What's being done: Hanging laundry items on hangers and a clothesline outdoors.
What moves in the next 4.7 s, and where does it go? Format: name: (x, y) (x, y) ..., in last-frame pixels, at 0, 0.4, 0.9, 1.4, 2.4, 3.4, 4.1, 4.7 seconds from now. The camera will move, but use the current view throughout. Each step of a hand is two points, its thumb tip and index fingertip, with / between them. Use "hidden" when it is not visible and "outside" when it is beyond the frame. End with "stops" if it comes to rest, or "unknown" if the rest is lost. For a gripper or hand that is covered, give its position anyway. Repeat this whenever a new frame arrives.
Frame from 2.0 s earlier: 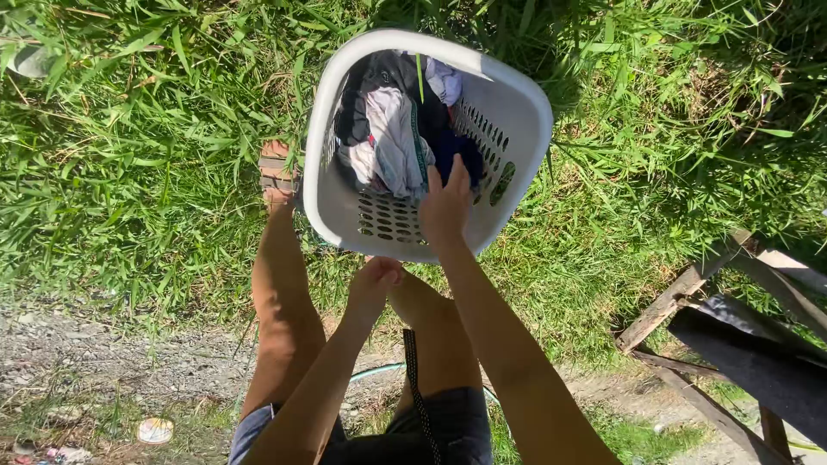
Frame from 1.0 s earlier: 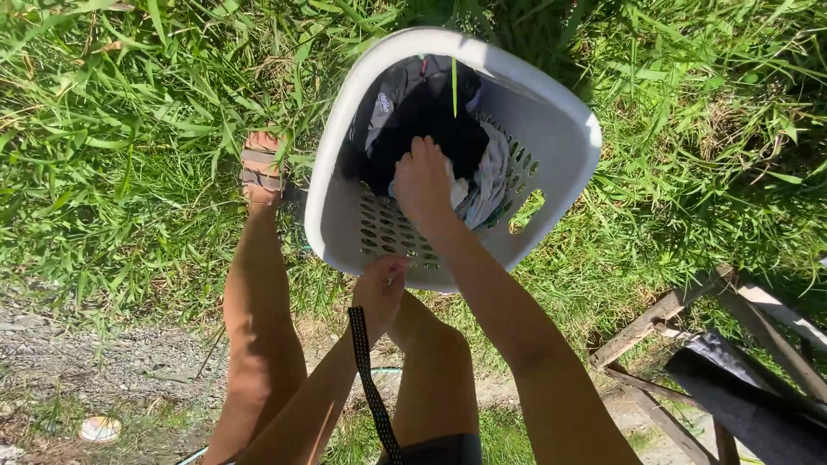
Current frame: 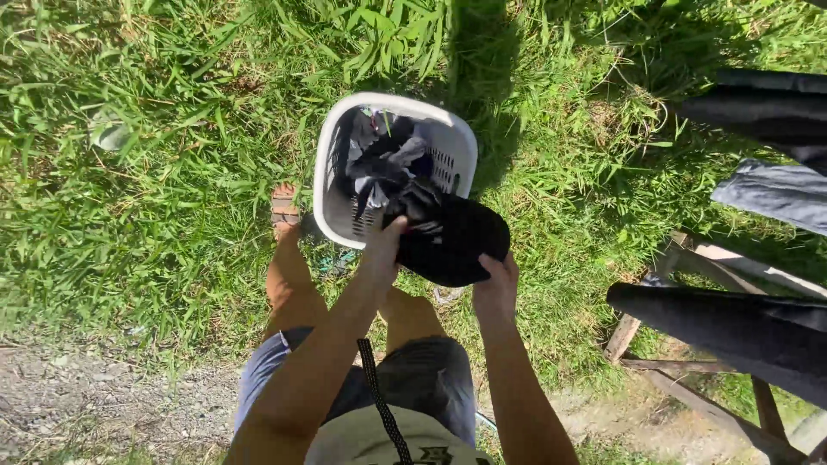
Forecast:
black drawstring pants: (442, 235) (451, 230) (476, 217) (500, 151) (576, 135) (589, 250) (740, 339) (720, 339)
left hand: (403, 217)/(398, 207) (425, 237)/(441, 229) (467, 238)/(487, 216) (555, 135)/(534, 104) (525, 124)/(539, 71) (608, 226)/(627, 234) (750, 326)/(766, 304) (734, 420)/(777, 437)
right hand: (484, 255)/(488, 238) (482, 220)/(479, 196) (523, 269)/(542, 235) (515, 191)/(607, 133) (675, 268)/(727, 229) (667, 313)/(644, 260) outside (794, 309)/(780, 299)

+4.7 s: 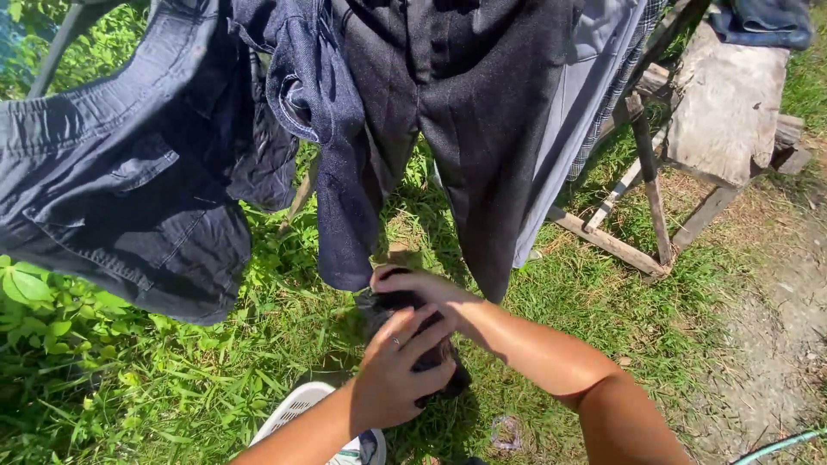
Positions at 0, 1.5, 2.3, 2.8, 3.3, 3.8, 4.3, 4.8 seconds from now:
black drawstring pants: (416, 329) outside (272, 441) outside (300, 446) (291, 451) (258, 458) outside
black plastic hanger: hidden hidden hidden hidden hidden outside (22, 392) (316, 344)
left hand: (424, 395)/(448, 367) outside outside/(232, 459) outside/(246, 447) (282, 425)/(270, 406) (300, 428)/(288, 405) (269, 409)/(251, 382) outside/(179, 411)
right hand: (380, 284)/(377, 286) outside/(250, 423) (229, 366)/(233, 390) (241, 446)/(253, 438) outside outside (1, 373)/(7, 342) (333, 423)/(342, 359)

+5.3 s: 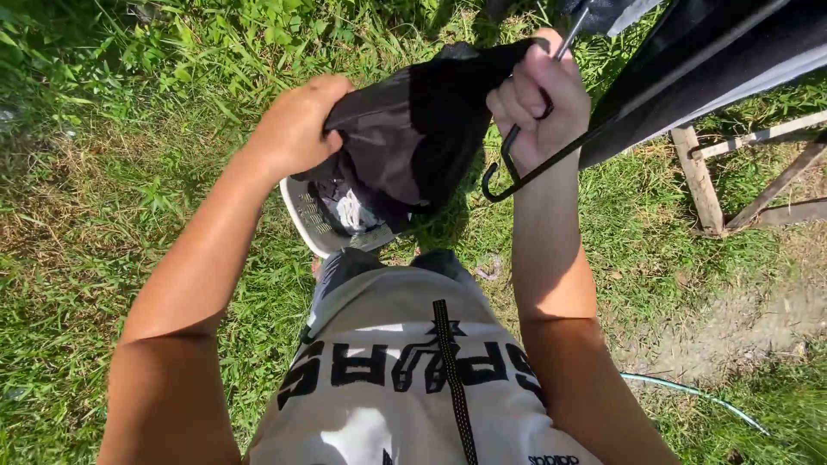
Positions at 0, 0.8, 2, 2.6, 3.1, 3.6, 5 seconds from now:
black drawstring pants: (413, 129) (321, 137) (287, 124) (333, 124) (362, 136) (351, 127) (286, 105)
black plastic hanger: (581, 84) (438, 70) (398, 60) (406, 70) (343, 54) (400, 29) outside
left hand: (337, 150)/(356, 99) (319, 64)/(305, 71) (184, 121)/(178, 116) (253, 135)/(270, 93) (359, 152)/(330, 125) (299, 100)/(297, 61) unknown
right hand: (543, 47)/(542, 67) (482, 117)/(482, 102) (405, 16)/(412, 18) outside (336, 85)/(331, 67) (398, 61)/(398, 51) (398, 19)/(406, 68)

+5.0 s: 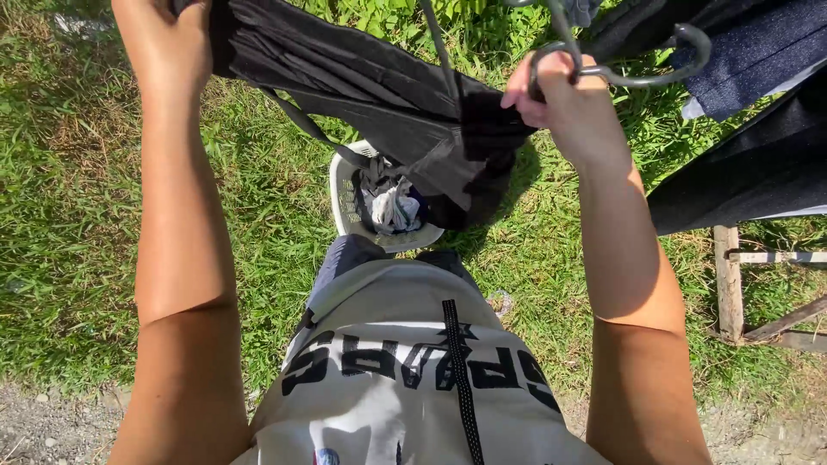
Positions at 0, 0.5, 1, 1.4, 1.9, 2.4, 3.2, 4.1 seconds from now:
black drawstring pants: (381, 97) (361, 101) (409, 132) (444, 132) (504, 114) (624, 117) (379, 68) (581, 174)
black plastic hanger: (530, 45) (405, 108) (451, 96) (476, 66) (474, 70) (578, 66) (439, 46) (630, 132)
right hand: (519, 61)/(505, 106) (443, 122)/(458, 128) (439, 121)/(467, 111) (526, 103)/(589, 78) (673, 65)/(663, 53) (613, 159)/(665, 100) (526, 173)/(556, 181) (542, 229)/(539, 223)

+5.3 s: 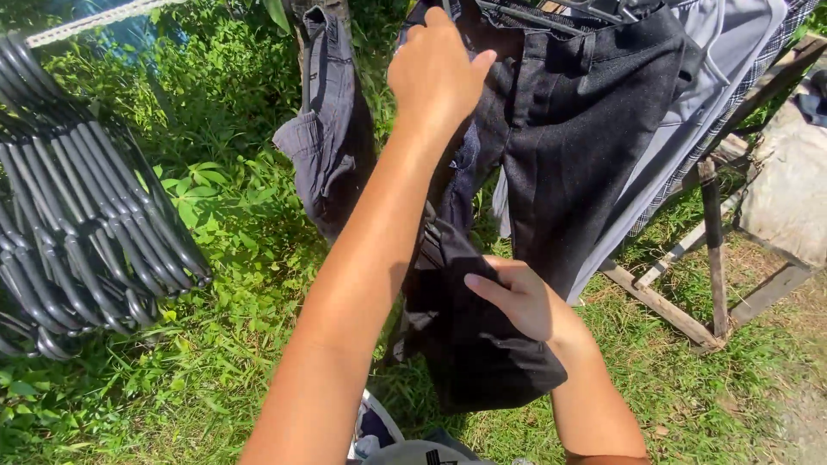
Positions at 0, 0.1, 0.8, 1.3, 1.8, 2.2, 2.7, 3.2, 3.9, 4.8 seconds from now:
black drawstring pants: (478, 329) (500, 339) (549, 190) (477, 52) (463, 69) (500, 134) stops
black plastic hanger: (437, 239) (463, 255) (532, 101) outside outside (534, 32) stops
navy pants on a hanger: (452, 155) (454, 147) (428, 97) (425, 232) (416, 232) (440, 260) (459, 386) (371, 291) (366, 231) (332, 164)
bunch of black hangers: (84, 226) (84, 226) (84, 226) (84, 226) (84, 226) (84, 226) (84, 226) (227, 144) outside outside
left hand: (475, 48)/(433, 26) (466, 59)/(440, 33) (410, 99)/(403, 60) (406, 244)/(401, 211) (401, 247)/(393, 212) (441, 263)/(438, 247) (397, 277)/(400, 289) (386, 93)/(328, 55) (241, 119)/(201, 128) outside
right hand: (475, 276)/(462, 277) (503, 301)/(499, 308) (552, 136)/(548, 150) (493, 25)/(485, 24) (476, 23)/(472, 23) (460, 275)/(476, 232) (483, 397)/(473, 353) (384, 288)/(396, 245) (373, 239)/(382, 195) (348, 165)/(334, 108)

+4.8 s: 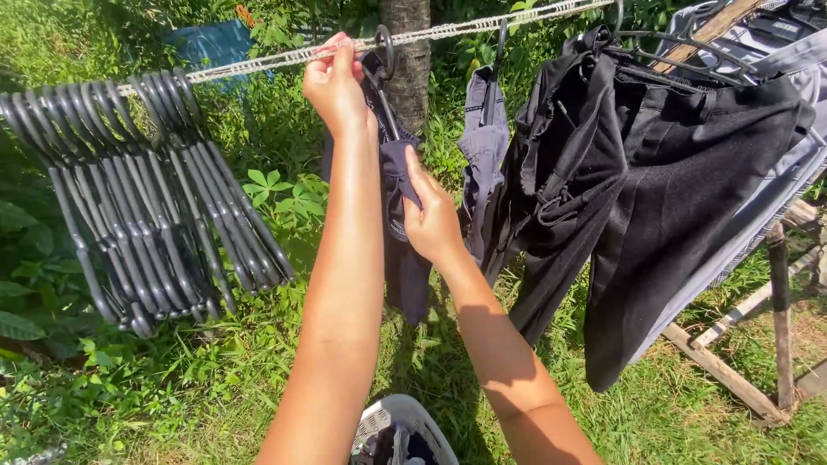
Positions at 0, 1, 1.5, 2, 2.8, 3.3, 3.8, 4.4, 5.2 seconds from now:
navy pants on a hanger: (394, 194) (400, 196) (403, 211) hidden hidden hidden hidden hidden (373, 221)
black garment with red print: hidden hidden hidden hidden (317, 460) (317, 460) (381, 453) outside (363, 464)
pale grey garment: (409, 455) (409, 455) (409, 455) (409, 455) outside outside outside hidden hidden
left hand: (345, 39)/(340, 31) (346, 53)/(344, 57) unknown
right hand: (411, 196)/(409, 145) (420, 199)/(408, 151) (426, 197)/(414, 148) (447, 326)/(448, 311) outside/(363, 440) (376, 449)/(374, 448) outside/(408, 463) outside/(423, 440) (324, 448)/(335, 414)

